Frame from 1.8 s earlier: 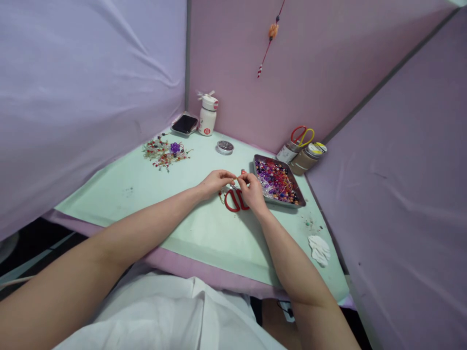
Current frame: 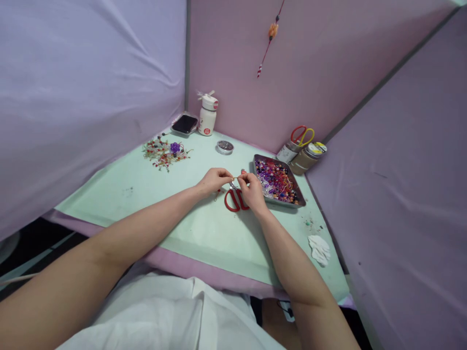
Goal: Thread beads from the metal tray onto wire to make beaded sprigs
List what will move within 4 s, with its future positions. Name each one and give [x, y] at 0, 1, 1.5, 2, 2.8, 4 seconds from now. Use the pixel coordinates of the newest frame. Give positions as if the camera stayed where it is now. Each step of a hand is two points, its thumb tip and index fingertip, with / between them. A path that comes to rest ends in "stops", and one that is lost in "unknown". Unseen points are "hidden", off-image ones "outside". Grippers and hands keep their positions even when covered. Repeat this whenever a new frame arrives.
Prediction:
beaded wire sprig: [233, 181] [232, 184] [232, 184] [232, 183] [232, 185] [220, 171]
left hand: [233, 179]/[233, 181] [234, 180]/[235, 182] [233, 180]/[234, 183] [232, 181]/[233, 184] [229, 181]/[232, 183] [221, 158]/[217, 160]
right hand: [240, 177]/[238, 180] [241, 178]/[238, 181] [240, 178]/[238, 181] [234, 181]/[232, 178] [237, 185]/[238, 187] [231, 189]/[230, 190]

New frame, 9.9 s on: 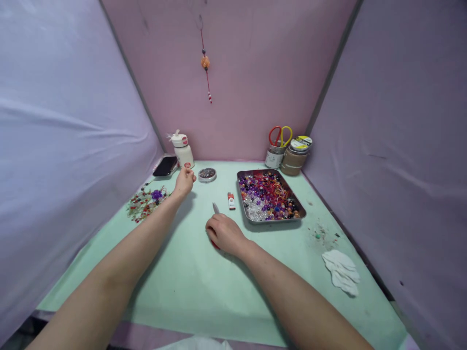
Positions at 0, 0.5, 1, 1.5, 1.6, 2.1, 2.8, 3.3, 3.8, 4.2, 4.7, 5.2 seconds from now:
red-handled scissors: [217, 214] [217, 214] [217, 214] [217, 214] [217, 214] [217, 214] [217, 214] [217, 214] [217, 214] [217, 214] [217, 214] [225, 224]
left hand: [192, 173]/[192, 173] [181, 195]/[181, 195] [196, 225]/[202, 225] [197, 234]/[203, 237] [196, 230]/[202, 232] [203, 238]/[208, 242] [200, 214]/[201, 214] [208, 206]/[207, 208] [209, 205]/[209, 205] [210, 208]/[211, 207] [209, 204]/[206, 204] [205, 206]/[202, 206]
right hand: [209, 228]/[208, 232] [209, 229]/[207, 233] [212, 213]/[208, 212] [201, 190]/[199, 190] [210, 183]/[207, 181] [215, 215]/[205, 211] [208, 211]/[209, 213] [208, 213]/[208, 212] [212, 213]/[216, 219] [213, 216]/[215, 223] [209, 218]/[211, 223] [221, 231]/[227, 224]

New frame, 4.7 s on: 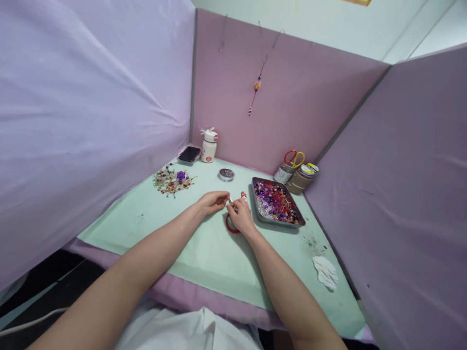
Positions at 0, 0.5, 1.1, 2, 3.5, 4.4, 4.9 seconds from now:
red-handled scissors: [231, 221] [236, 215] [237, 210] [234, 200] [241, 201] [237, 215] [237, 215]
beaded wire sprig: [228, 199] [224, 198] [219, 194] [219, 197] [219, 192] [229, 202] [230, 204]
left hand: [230, 193]/[229, 193] [226, 194]/[224, 193] [221, 190]/[219, 189] [222, 192]/[220, 192] [224, 187]/[221, 189] [230, 200]/[230, 200] [232, 201]/[232, 202]
right hand: [229, 205]/[229, 209] [236, 218]/[241, 214] [232, 209]/[237, 207] [231, 195]/[230, 201] [239, 202]/[241, 195] [239, 196]/[237, 192] [240, 200]/[239, 205]

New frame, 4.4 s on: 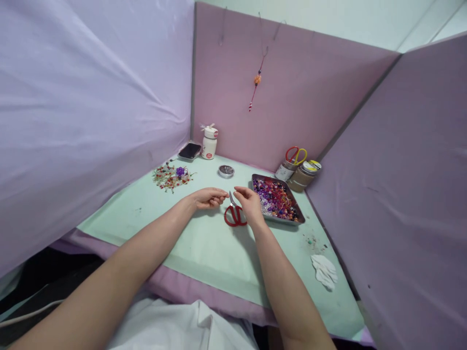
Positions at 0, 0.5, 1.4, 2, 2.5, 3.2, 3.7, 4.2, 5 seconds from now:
right hand: [235, 191]/[234, 188] [237, 196]/[236, 201] [236, 194]/[235, 199] [269, 183]/[265, 182] [269, 194]/[262, 187] [268, 192]/[266, 186] [270, 189]/[266, 189] [275, 190]/[272, 187] [269, 198]/[266, 200]

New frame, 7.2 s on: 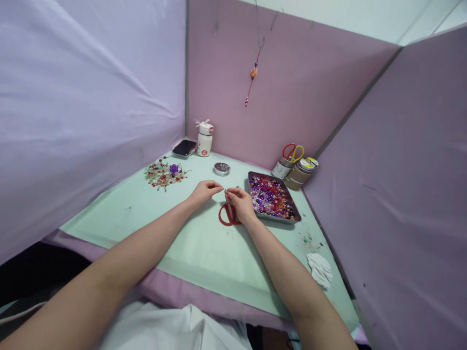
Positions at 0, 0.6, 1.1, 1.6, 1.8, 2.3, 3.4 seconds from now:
right hand: [228, 192]/[229, 190] [227, 192]/[228, 191] [226, 193]/[226, 191] [229, 193]/[226, 186] [231, 193]/[227, 185] [232, 193]/[228, 185] [268, 199]/[265, 200]

